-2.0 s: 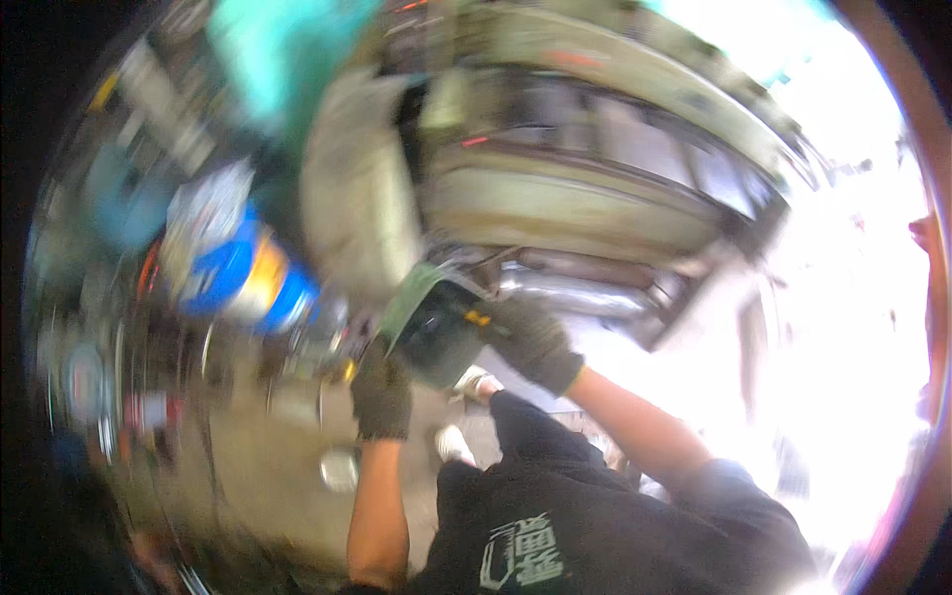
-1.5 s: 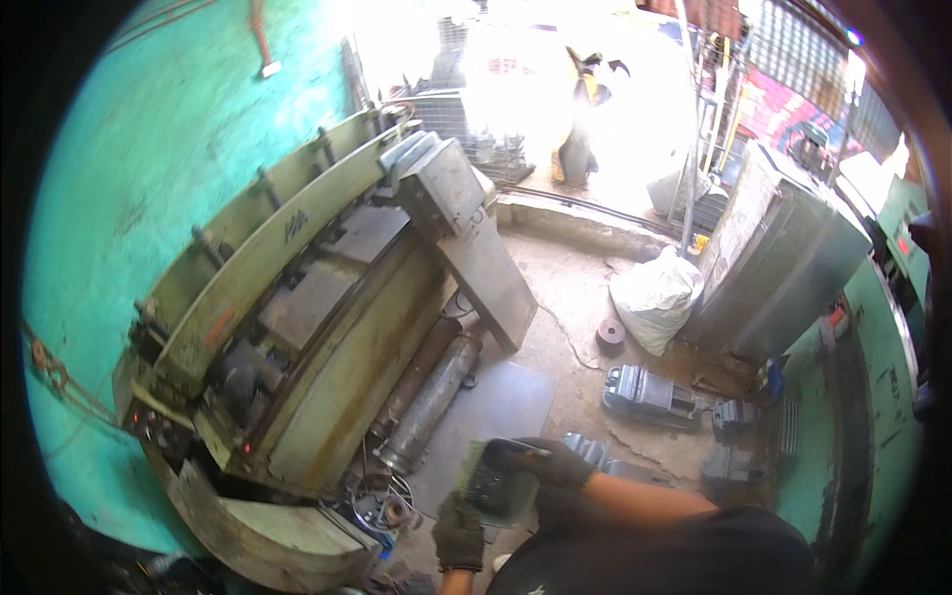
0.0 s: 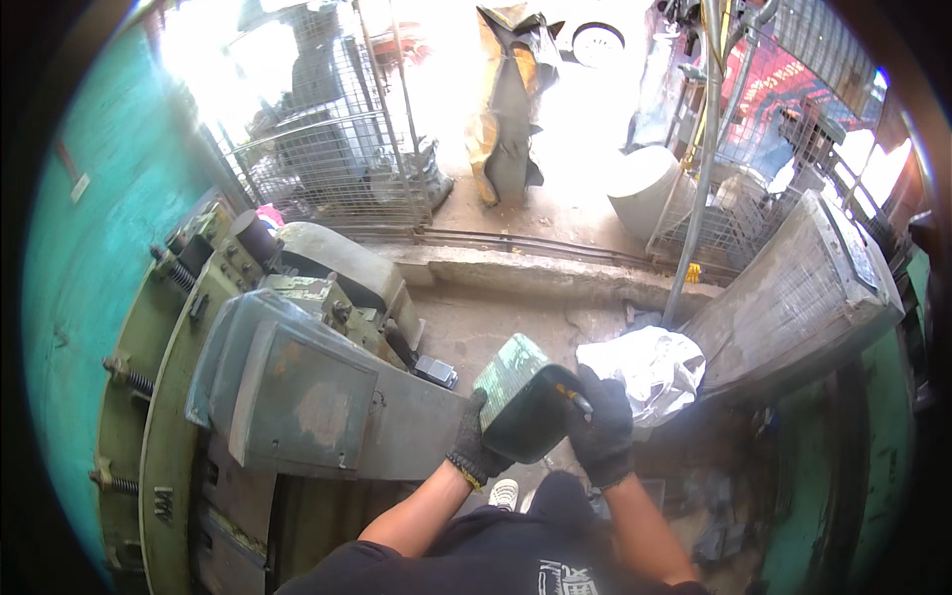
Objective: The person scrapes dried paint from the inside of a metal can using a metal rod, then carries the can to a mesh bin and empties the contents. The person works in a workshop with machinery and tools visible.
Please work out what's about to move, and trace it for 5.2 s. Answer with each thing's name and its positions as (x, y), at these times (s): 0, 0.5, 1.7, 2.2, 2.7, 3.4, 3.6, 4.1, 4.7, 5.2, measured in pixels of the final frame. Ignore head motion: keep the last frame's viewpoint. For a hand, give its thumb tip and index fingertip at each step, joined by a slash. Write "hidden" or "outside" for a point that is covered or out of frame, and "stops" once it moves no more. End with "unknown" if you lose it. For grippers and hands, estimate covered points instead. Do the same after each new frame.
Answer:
green ribbed square paint container: (524, 399) (519, 257) (438, 105) (441, 102) (445, 99) (444, 105) (442, 104) (440, 110) (412, 119) (389, 136)
yellow-handled metal scraper: (573, 397) (542, 243) (445, 103) (443, 88) (438, 99) (446, 97) (448, 96) (446, 99) (417, 101) (388, 110)
left hand: (476, 383)/(532, 384) (485, 249)/(518, 248) (421, 106)/(440, 103) (428, 103)/(439, 100) (429, 100)/(443, 95) (427, 105)/(442, 103) (427, 102)/(442, 101) (421, 113)/(439, 111) (400, 125)/(412, 119) (379, 141)/(385, 136)
right hand: (577, 401)/(589, 369) (553, 252)/(557, 251) (450, 109)/(448, 107) (452, 96)/(451, 93) (448, 103)/(445, 103) (449, 106)/(446, 104) (458, 102)/(458, 99) (452, 100)/(452, 103) (419, 100)/(419, 101) (390, 109)/(385, 112)

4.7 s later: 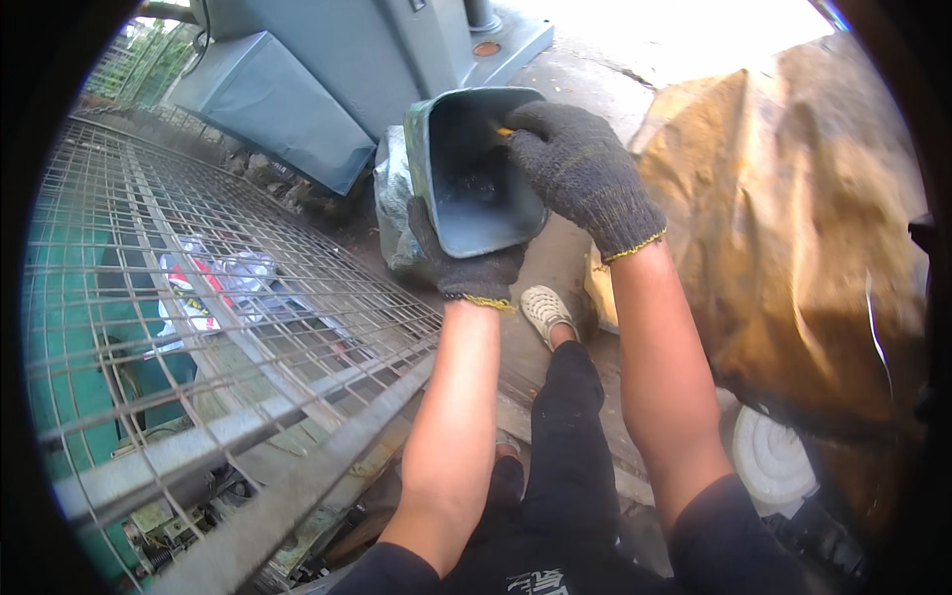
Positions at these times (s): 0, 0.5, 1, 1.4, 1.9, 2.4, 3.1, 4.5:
green ribbed square paint container: (473, 170) (386, 204) (373, 169) (423, 87) (428, 86) (443, 95) (434, 84) (448, 95)
yellow-handled metal scraper: (503, 132) (382, 122) (412, 106) (429, 97) (445, 90) (463, 98) (460, 72) (463, 120)
left hand: (417, 203)/(475, 165) (342, 248)/(374, 198) (321, 199)/(356, 172) (377, 94)/(409, 83) (390, 83)/(420, 80) (402, 89)/(430, 90) (449, 106)/(430, 85) (429, 91)/(447, 93)
right hand: (511, 139)/(515, 121) (385, 131)/(372, 124) (419, 126)/(404, 123) (459, 77)/(448, 73) (447, 97)/(443, 93) (476, 106)/(455, 93) (475, 100)/(466, 72) (486, 130)/(481, 128)

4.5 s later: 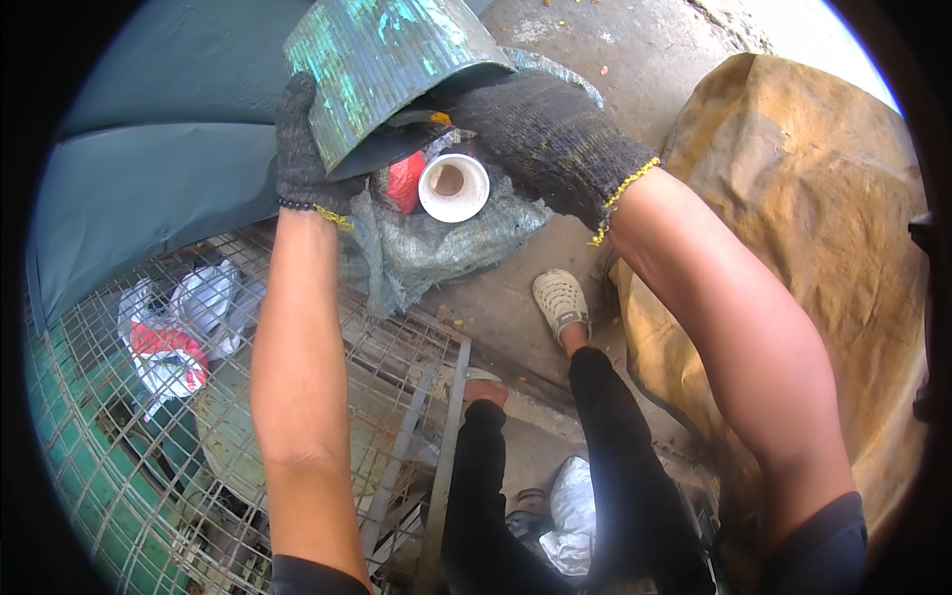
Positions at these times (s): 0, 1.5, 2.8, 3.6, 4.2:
green ribbed square paint container: (390, 71) (364, 59) (367, 64) (319, 93) (345, 95)
yellow-handled metal scraper: (428, 118) (414, 82) (531, 150) (519, 158) hidden
left hand: (345, 85)/(390, 60) (310, 64)/(331, 58) (322, 72)/(340, 67) (255, 135)/(306, 105) (283, 121)/(321, 106)
right hand: (477, 139)/(466, 126) (451, 99)/(421, 76) (568, 147)/(561, 170) (555, 187)/(551, 190) (423, 162)/(419, 148)

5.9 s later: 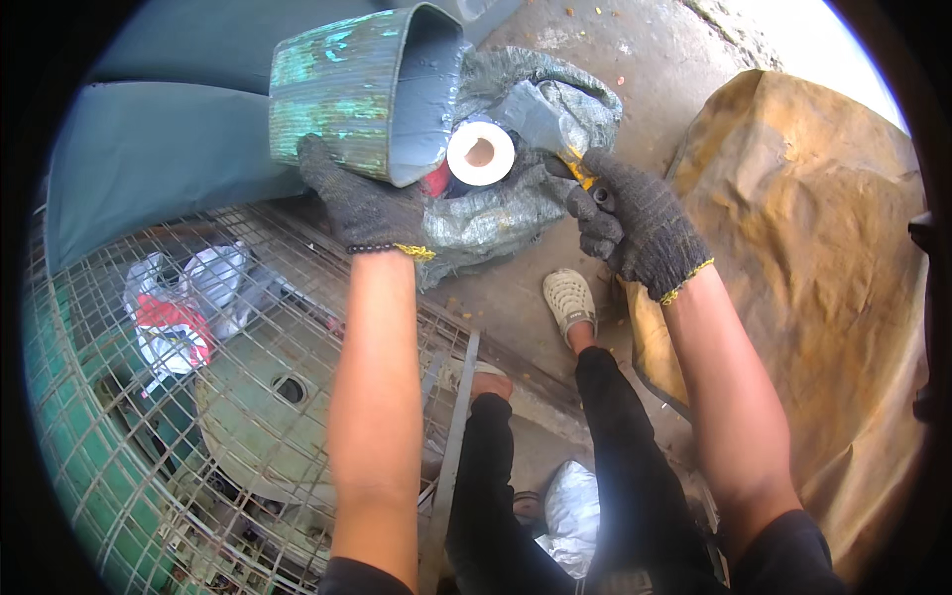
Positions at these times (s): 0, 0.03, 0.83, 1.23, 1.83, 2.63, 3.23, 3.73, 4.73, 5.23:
green ribbed square paint container: (366, 95) (370, 93) (409, 60) (409, 60) (408, 65) (387, 55) (427, 59) (437, 48) (438, 53) (404, 42)
yellow-handled metal scraper: (562, 149) (560, 151) (517, 125) (523, 131) (511, 107) (563, 123) (541, 108) (532, 102) (534, 112) (534, 151)
left hand: (300, 139)/(344, 106) (302, 139)/(346, 106) (358, 91)/(376, 75) (360, 89)/(375, 76) (359, 90)/(384, 77) (312, 81)/(357, 63) (369, 79)/(399, 69) (396, 67)/(403, 58) (393, 64)/(403, 59) (355, 49)/(375, 51)
right hand: (589, 153)/(566, 169) (588, 152)/(566, 169) (508, 125)/(505, 150) (523, 136)/(518, 161) (518, 125)/(507, 154) (578, 159)/(575, 131) (553, 144)/(553, 144) (543, 146)/(541, 134) (538, 163)/(535, 141) (533, 244)/(552, 167)

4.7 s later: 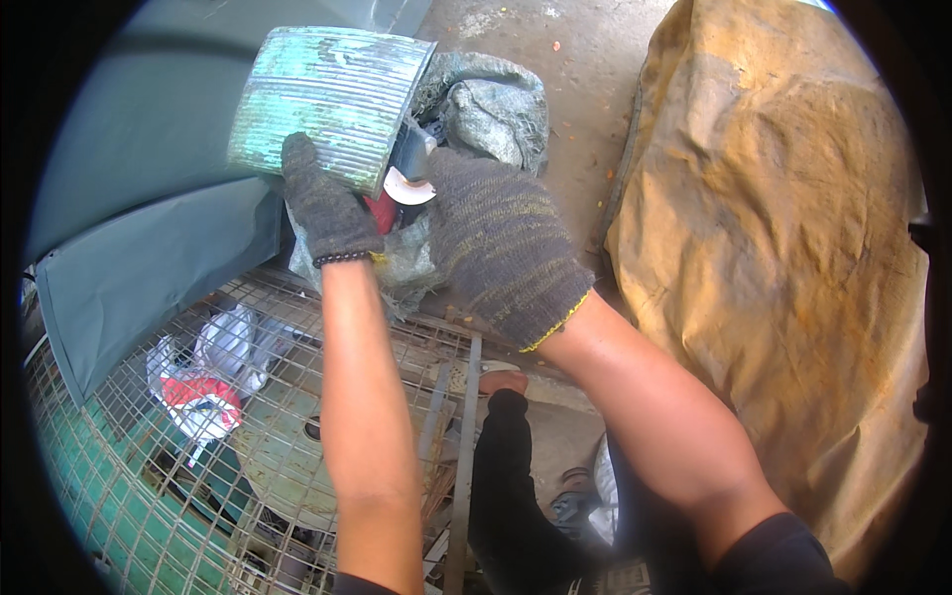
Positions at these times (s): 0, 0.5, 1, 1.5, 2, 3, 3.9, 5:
green ribbed square paint container: (332, 107) (297, 110) (312, 106) (316, 99) (311, 107) (290, 117) (310, 109) (302, 128)
yellow-handled metal scraper: (419, 149) (436, 186) (456, 171) (474, 129) (414, 123) (453, 122) (397, 147) (398, 160)
left hand: (290, 139)/(304, 124) (249, 143)/(279, 125) (261, 138)/(295, 119) (264, 129)/(298, 109) (259, 140)/(297, 114) (246, 147)/(281, 130) (286, 144)/(278, 141) (261, 163)/(295, 142)
right hand: (438, 202)/(432, 178) (462, 280)/(459, 197) (487, 252)/(482, 189) (505, 178)/(497, 138) (439, 167)/(429, 149) (473, 151)/(476, 119) (396, 190)/(408, 191) (392, 178)/(405, 186)

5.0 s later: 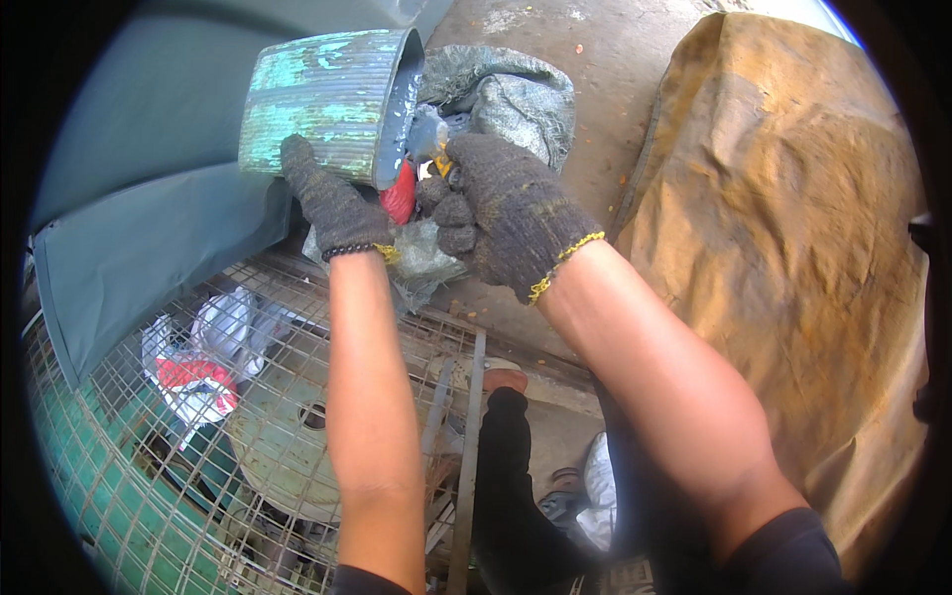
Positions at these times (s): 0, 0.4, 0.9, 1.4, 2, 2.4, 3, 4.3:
green ribbed square paint container: (332, 107) (337, 106) (321, 115) (324, 109) (313, 104) (311, 103) (292, 114) (304, 114)
yellow-handled metal scraper: (436, 149) (452, 165) (480, 133) (475, 82) (450, 137) (377, 100) hidden (400, 144)
left hand: (287, 139)/(321, 122) (296, 141)/(324, 119) (261, 158)/(308, 123) (259, 150)/(305, 121) (248, 154)/(296, 117) (253, 139)/(297, 104) (252, 154)/(298, 122) (253, 155)/(294, 130)
right hand: (430, 166)/(439, 176) (475, 170)/(460, 192) (495, 175)/(487, 171) (483, 113)/(494, 97) (471, 176)/(479, 158) (423, 138)/(423, 112) (341, 170)/(345, 148) (439, 154)/(443, 138)

